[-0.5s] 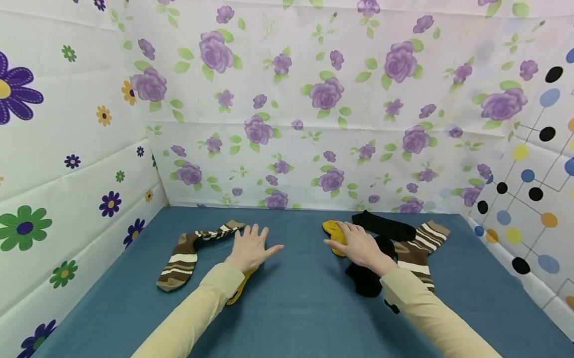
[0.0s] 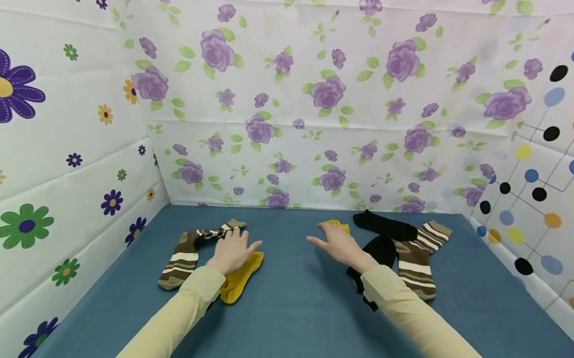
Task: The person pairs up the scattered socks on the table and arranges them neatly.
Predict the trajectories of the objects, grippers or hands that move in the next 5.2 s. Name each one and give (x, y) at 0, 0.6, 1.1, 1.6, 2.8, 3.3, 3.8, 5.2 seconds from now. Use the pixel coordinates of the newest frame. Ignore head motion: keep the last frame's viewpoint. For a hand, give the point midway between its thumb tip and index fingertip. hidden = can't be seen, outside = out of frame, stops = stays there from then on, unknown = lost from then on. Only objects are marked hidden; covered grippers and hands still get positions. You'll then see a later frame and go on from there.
yellow ankle sock: (242, 277) (242, 277) (242, 277) (242, 277) (247, 273) (253, 262) (261, 256) (295, 253)
left hand: (252, 236) (233, 247) (234, 264) (230, 273) (236, 262) (243, 249) (250, 244) (287, 240)
right hand: (309, 230) (285, 236) (268, 244) (261, 250) (264, 254) (272, 248) (279, 244) (314, 249)

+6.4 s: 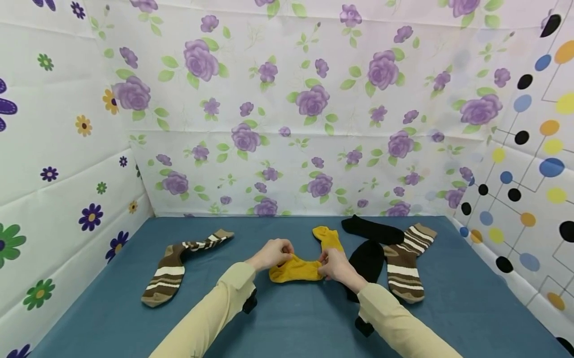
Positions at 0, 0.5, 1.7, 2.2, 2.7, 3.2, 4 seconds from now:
left hand: (289, 254) (287, 256) (303, 252) (316, 252) (318, 259) (320, 260) (302, 241)
right hand: (315, 264) (316, 265) (334, 251) (337, 251) (339, 248) (334, 246) (335, 251)

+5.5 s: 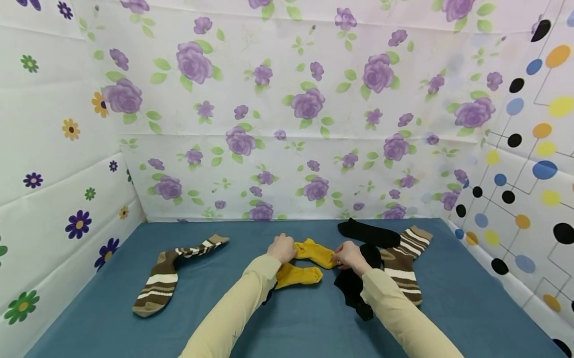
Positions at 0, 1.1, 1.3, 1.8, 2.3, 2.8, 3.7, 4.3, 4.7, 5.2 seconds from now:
yellow ankle sock: (315, 253) (310, 250) (310, 249) (305, 248) (302, 253) (298, 260) (294, 272) stops
left hand: (292, 250) (284, 243) (282, 243) (278, 244) (275, 251) (271, 259) (266, 271) (273, 259) (286, 264) (283, 271)
right hand: (329, 256) (327, 248) (326, 246) (323, 244) (320, 248) (317, 252) (312, 263) (312, 259) (303, 262) (301, 270)

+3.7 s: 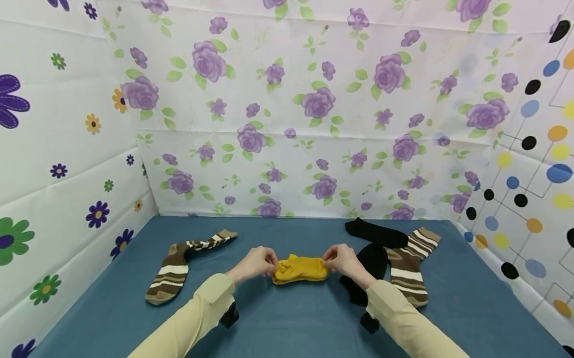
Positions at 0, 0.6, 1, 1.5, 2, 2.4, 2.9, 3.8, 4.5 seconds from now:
yellow ankle sock: (299, 279) (299, 279) (299, 279) (299, 279) (301, 279) (301, 279) (300, 280) (302, 261) (304, 249)
yellow ankle sock: (300, 267) (302, 267) (302, 267) (303, 268) (302, 269) (302, 269) (301, 270) (304, 253) (306, 242)
left hand: (274, 265) (280, 254) (293, 259) (290, 267) (288, 270) (289, 270) (289, 271) (292, 257) (292, 250)
right hand: (319, 260) (318, 256) (310, 259) (308, 266) (307, 271) (307, 272) (308, 273) (310, 256) (312, 248)

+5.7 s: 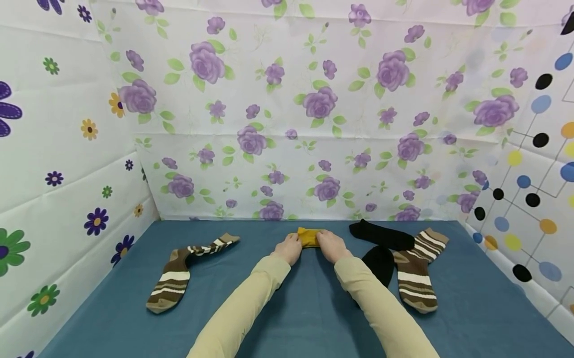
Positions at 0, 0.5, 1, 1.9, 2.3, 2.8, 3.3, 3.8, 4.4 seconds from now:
black ankle sock: (378, 266) (378, 266) (378, 266) (378, 266) (378, 266) (378, 266) (378, 266) (378, 266) (381, 284)
left hand: (295, 244) (296, 242) (293, 238) (320, 249) (330, 254) (337, 264) (349, 272) (349, 279) (348, 282)
right hand: (316, 241) (317, 237) (326, 227) (334, 231) (342, 235) (359, 240) (371, 243) stops

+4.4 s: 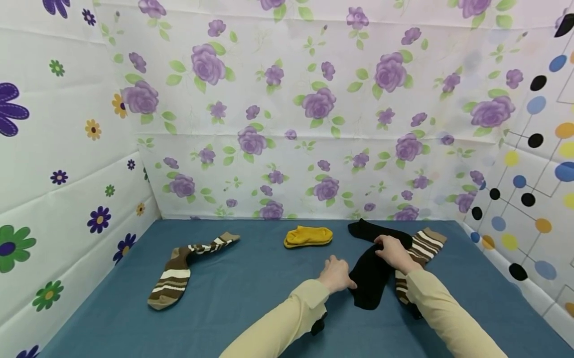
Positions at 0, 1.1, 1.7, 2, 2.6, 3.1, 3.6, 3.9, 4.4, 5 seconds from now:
black ankle sock: (370, 275) (372, 278) (355, 275) (343, 274) (328, 266) (313, 265) (301, 268) (297, 273) (294, 282) (292, 286)
left hand: (346, 280) (347, 269) (334, 257) (324, 254) (309, 243) (299, 241) (292, 241) (290, 246) (287, 253) (286, 259)
right hand: (370, 245) (375, 246) (374, 243) (369, 243) (359, 244) (351, 246) (342, 252) (339, 256) (338, 263) (338, 267)

